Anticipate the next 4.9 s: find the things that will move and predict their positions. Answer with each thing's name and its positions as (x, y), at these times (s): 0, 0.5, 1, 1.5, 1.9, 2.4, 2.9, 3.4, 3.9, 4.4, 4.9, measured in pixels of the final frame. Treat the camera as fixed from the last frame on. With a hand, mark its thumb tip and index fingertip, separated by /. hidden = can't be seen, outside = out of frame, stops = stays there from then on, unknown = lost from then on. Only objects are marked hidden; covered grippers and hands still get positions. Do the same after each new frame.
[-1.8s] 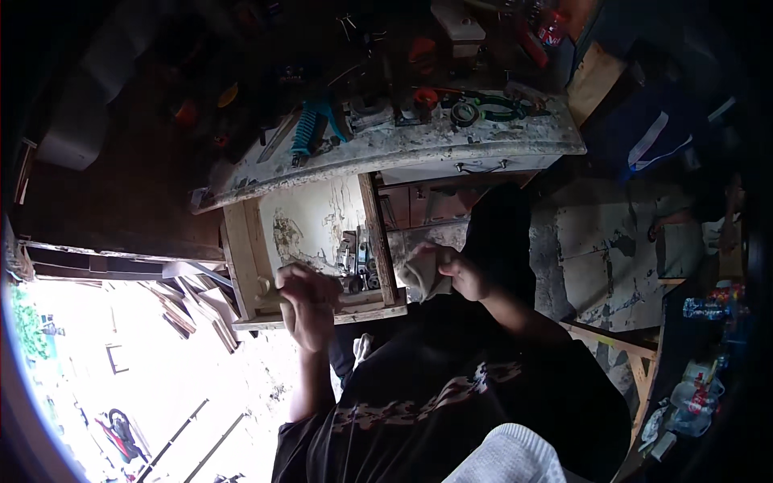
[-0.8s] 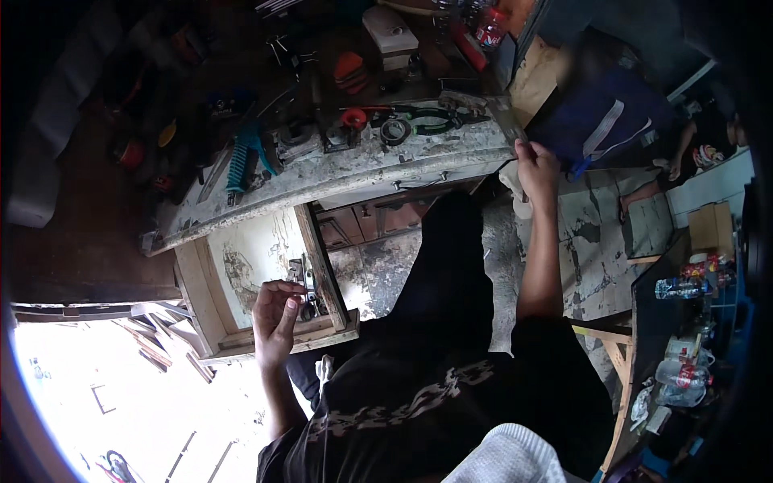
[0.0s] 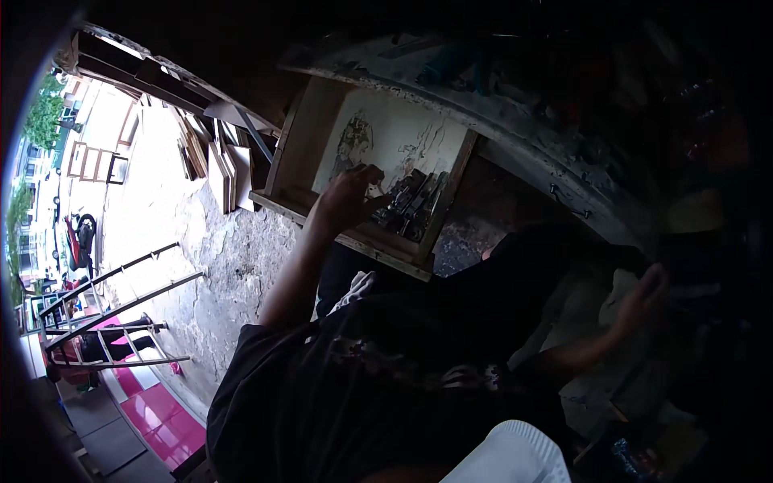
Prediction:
beige cloth rag: (618, 296) (500, 266) (513, 223) (508, 220) (525, 222) (425, 194) (435, 252) (452, 198) (528, 216) (544, 237) (441, 214)
small metal hinge piece: hidden hidden (416, 203) (431, 187) (445, 189) hidden hidden hidden (452, 205) (441, 203) hidden
left hand: (387, 199)/(379, 180) (402, 196)/(394, 190) (403, 203)/(418, 185) (418, 186)/(426, 154) (427, 179)/(442, 155) (422, 203)/(437, 201) (416, 194)/(444, 198) (444, 220)/(446, 193) (443, 193)/(455, 165) (422, 184)/(455, 157) (405, 181)/(459, 195)
right hand: (653, 264)/(657, 262) (534, 284)/(507, 248) (530, 243)/(516, 201) (490, 242)/(518, 208) (522, 247)/(534, 196) (439, 235)/(437, 203) (450, 266)/(443, 233) (452, 232)/(458, 205) (542, 214)/(540, 193) (544, 257)/(549, 219) (439, 238)/(451, 218)

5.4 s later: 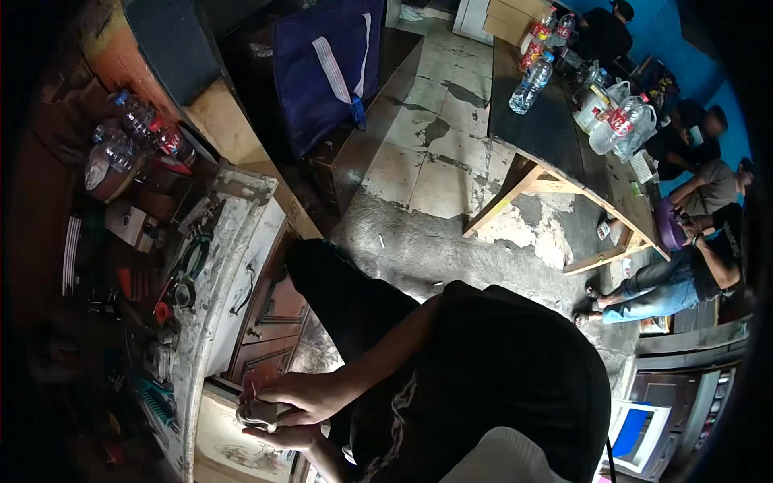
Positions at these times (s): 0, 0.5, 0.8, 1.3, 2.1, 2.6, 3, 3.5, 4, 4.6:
beige cloth rag: (258, 414) (260, 417) (262, 404) (269, 404) (263, 370) (335, 399) (330, 398) (277, 267) (284, 263) (329, 320)
small metal hinge piece: hidden hidden hidden hidden (307, 398) (298, 396) (290, 393) (246, 224) hidden hidden
left hand: (242, 428)/(240, 394) (259, 426)/(261, 400) (270, 423)/(256, 412) (289, 404)/(281, 393) (303, 398)/(304, 390) (290, 398)/(290, 392) (287, 396)/(281, 389) (265, 433)/(261, 431) (262, 464)/(259, 468) (272, 416)/(260, 418)
right hand: (281, 422)/(257, 404) (279, 420)/(255, 406) (279, 406)/(253, 388) (286, 398)/(262, 389) (273, 364)/(255, 355) (302, 393)/(292, 395) (292, 375)/(286, 384) (253, 226)/(250, 216) (258, 222)/(259, 215) (313, 294)/(300, 320)

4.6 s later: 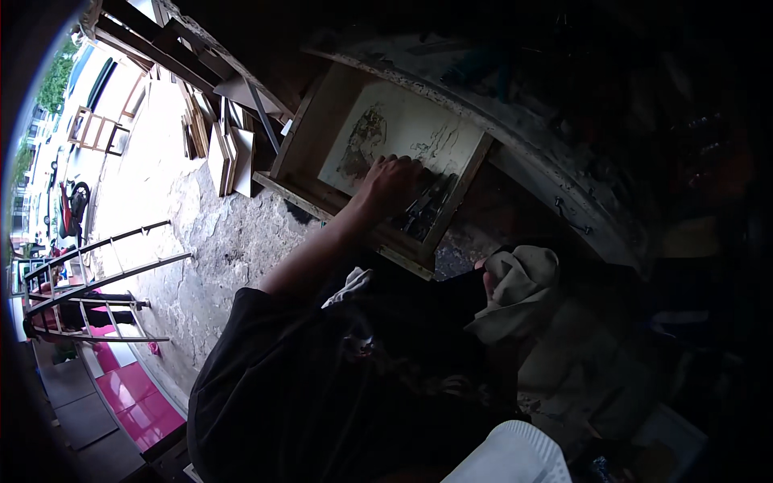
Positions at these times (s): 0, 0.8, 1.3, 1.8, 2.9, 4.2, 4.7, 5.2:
beige cloth rag: (517, 287) (505, 269) (466, 205) (497, 222) (458, 238) (509, 283) (507, 280) (503, 279)
flat metal bar: (414, 182) (413, 176) hidden hidden hidden hidden (539, 131) (558, 149)
left hand: (418, 189)/(414, 172) (427, 181)/(424, 167) (443, 218)/(458, 202) (435, 203)/(463, 205) (427, 191)/(459, 202) (473, 96)/(488, 78) (524, 138)/(545, 130) (527, 166)/(537, 143)
right hand: (544, 279)/(523, 258) (531, 289)/(517, 255) (441, 221)/(464, 196) (481, 238)/(488, 211) (453, 266)/(456, 240) (534, 282)/(522, 267) (529, 273)/(514, 261) (526, 272)/(510, 263)

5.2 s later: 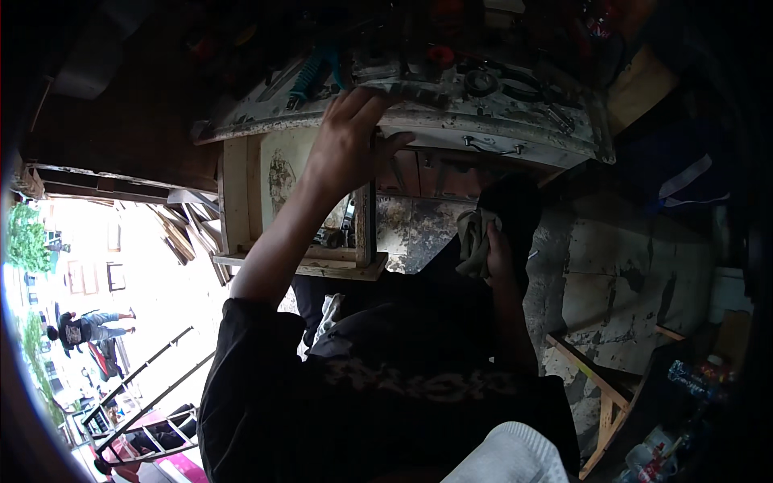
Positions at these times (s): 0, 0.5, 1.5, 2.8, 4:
beige cloth rag: (472, 242) (445, 236) (432, 230) (432, 196) (346, 204)
short flat metal spanner: hidden hidden hidden (326, 211) (295, 221)
left hand: (398, 131)/(391, 105) (297, 239)/(292, 221) (332, 237)/(339, 225) (307, 230)/(305, 214) (302, 211)/(312, 192)
right hand: (491, 223)/(472, 223) (474, 225)/(452, 214) (461, 205)/(413, 199) (429, 223)/(414, 182) (346, 212)/(336, 195)

